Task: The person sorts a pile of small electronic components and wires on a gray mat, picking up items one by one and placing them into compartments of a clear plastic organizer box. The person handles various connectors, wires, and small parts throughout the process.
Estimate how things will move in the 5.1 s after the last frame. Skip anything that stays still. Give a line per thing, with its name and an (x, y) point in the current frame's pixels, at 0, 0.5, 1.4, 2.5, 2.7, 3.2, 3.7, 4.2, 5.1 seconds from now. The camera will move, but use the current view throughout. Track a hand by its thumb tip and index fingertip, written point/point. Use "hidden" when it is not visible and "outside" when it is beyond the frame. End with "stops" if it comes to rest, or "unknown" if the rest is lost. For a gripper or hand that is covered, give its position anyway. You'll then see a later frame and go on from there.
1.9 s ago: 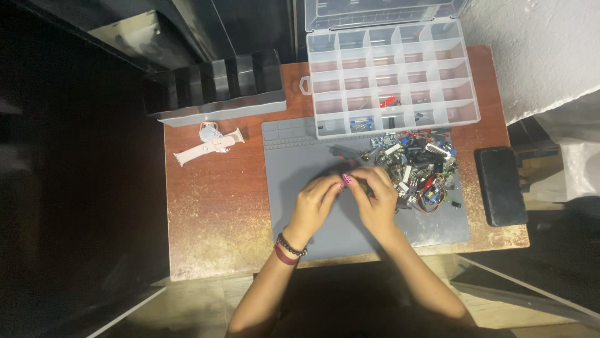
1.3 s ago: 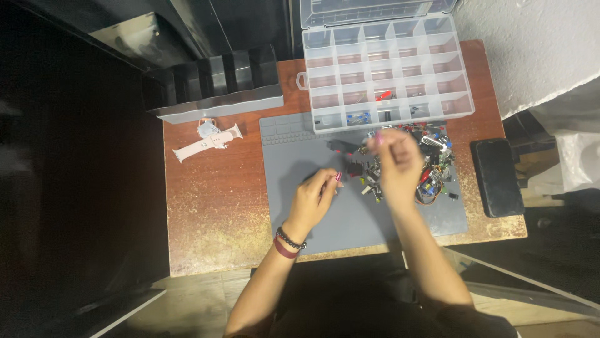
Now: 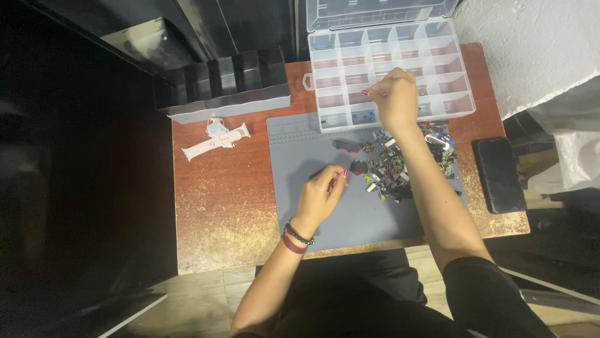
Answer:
small component with thin metal leads: hidden hidden hidden hidden hidden (383, 170) (379, 166) (366, 167) (363, 174)
left hand: (342, 177)/(343, 177) (344, 180)/(346, 180) (345, 177)/(346, 177) (346, 179)/(346, 181) (345, 179)/(345, 181) (346, 178)/(346, 180) (344, 178)/(345, 179) (360, 175)/(361, 167) (361, 173)/(360, 171)
right hand: (369, 90)/(371, 90) (432, 101)/(441, 116) (382, 205)/(393, 195) (382, 173)/(380, 164) (381, 172)/(378, 163) (386, 170)/(386, 166) (384, 168)/(382, 164) (375, 168)/(372, 163) (365, 180)/(368, 173)

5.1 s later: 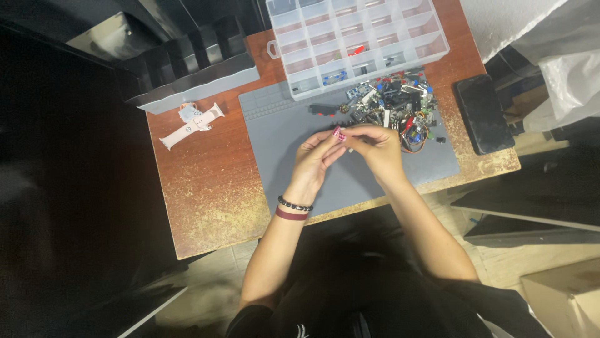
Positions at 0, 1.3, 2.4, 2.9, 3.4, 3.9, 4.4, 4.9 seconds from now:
small component with thin metal leads: (338, 133) (314, 139) (320, 139) (330, 139) (324, 134) (331, 137) (330, 132) (332, 121)
left hand: (337, 133)/(338, 132) (315, 141)/(321, 152) (318, 144)/(327, 145) (328, 146)/(334, 149) (321, 135)/(333, 143) (327, 140)/(331, 144) (327, 136)/(334, 143) (330, 130)/(335, 136)
right hand: (340, 139)/(342, 131) (325, 143)/(321, 130) (329, 140)/(327, 136) (338, 136)/(336, 150) (337, 132)/(331, 148) (343, 135)/(334, 143) (338, 134)/(334, 139) (341, 126)/(333, 133)

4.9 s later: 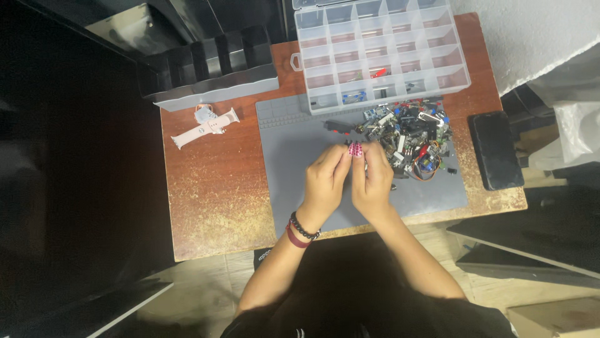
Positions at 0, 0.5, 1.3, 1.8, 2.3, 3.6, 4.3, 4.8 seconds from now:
small component with thin metal leads: (354, 146) (354, 130) (374, 69) (353, 71) (354, 72) (358, 77) stops
left hand: (349, 152)/(353, 158) (350, 138)/(355, 144) (341, 137)/(345, 146) (335, 137)/(335, 148) (339, 136)/(339, 147) (335, 131)/(340, 140) stops
right hand: (361, 149)/(351, 154) (363, 130)/(354, 142) (382, 75)/(377, 75) (359, 70)/(356, 70) (358, 71)/(357, 69) (434, 136)/(441, 130) (401, 170)/(401, 160) (399, 167)/(400, 153)

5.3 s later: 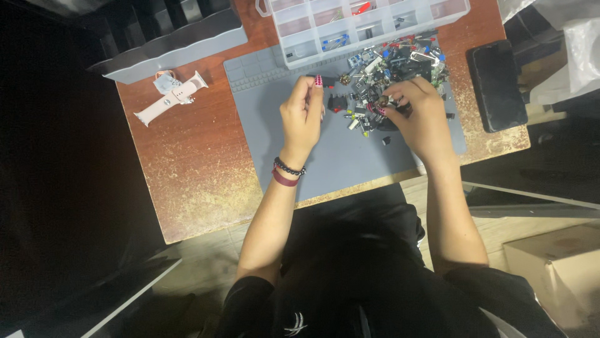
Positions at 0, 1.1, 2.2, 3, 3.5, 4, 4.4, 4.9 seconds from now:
small yellow electronic component: hidden hidden (349, 107) (349, 110) (346, 94) (344, 79) (326, 74) (330, 74)
left hand: (316, 84)/(323, 95) (344, 118)/(348, 113) (346, 117)/(348, 112) (340, 110)/(338, 128) (342, 101)/(342, 121) (336, 79)/(335, 94) (318, 78)/(321, 84) (324, 77)/(324, 80)
right hand: (387, 111)/(387, 94) (389, 116)/(391, 101) (352, 103)/(351, 115) (356, 111)/(346, 122) (383, 98)/(367, 100) (348, 81)/(347, 82) (329, 70)/(329, 85) (334, 71)/(329, 79)

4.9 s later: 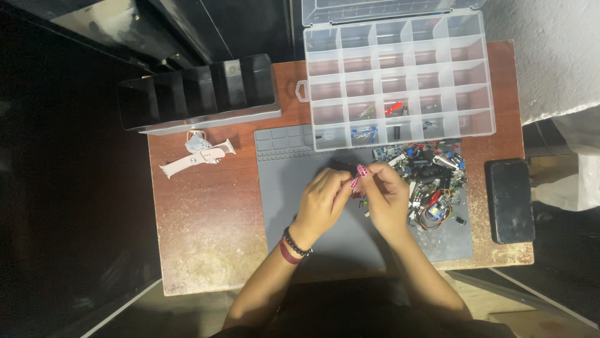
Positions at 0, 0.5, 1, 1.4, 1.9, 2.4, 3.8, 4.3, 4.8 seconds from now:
small yellow electronic component: (358, 176) (358, 175) (358, 174) (356, 176) (376, 174) (486, 124) hidden hidden hidden
left hand: (353, 180)/(352, 181) (350, 177)/(349, 180) (354, 178)/(353, 176) (350, 178)/(353, 183) (350, 180)/(353, 189) (351, 183)/(351, 194) unknown
right hand: (362, 171)/(356, 177) (364, 171)/(364, 171) (363, 172)/(367, 170) (361, 176)/(362, 174) (387, 171)/(381, 168) (493, 125)/(499, 123) (487, 119)/(500, 121) (494, 109)/(490, 99) (485, 111)/(489, 94)

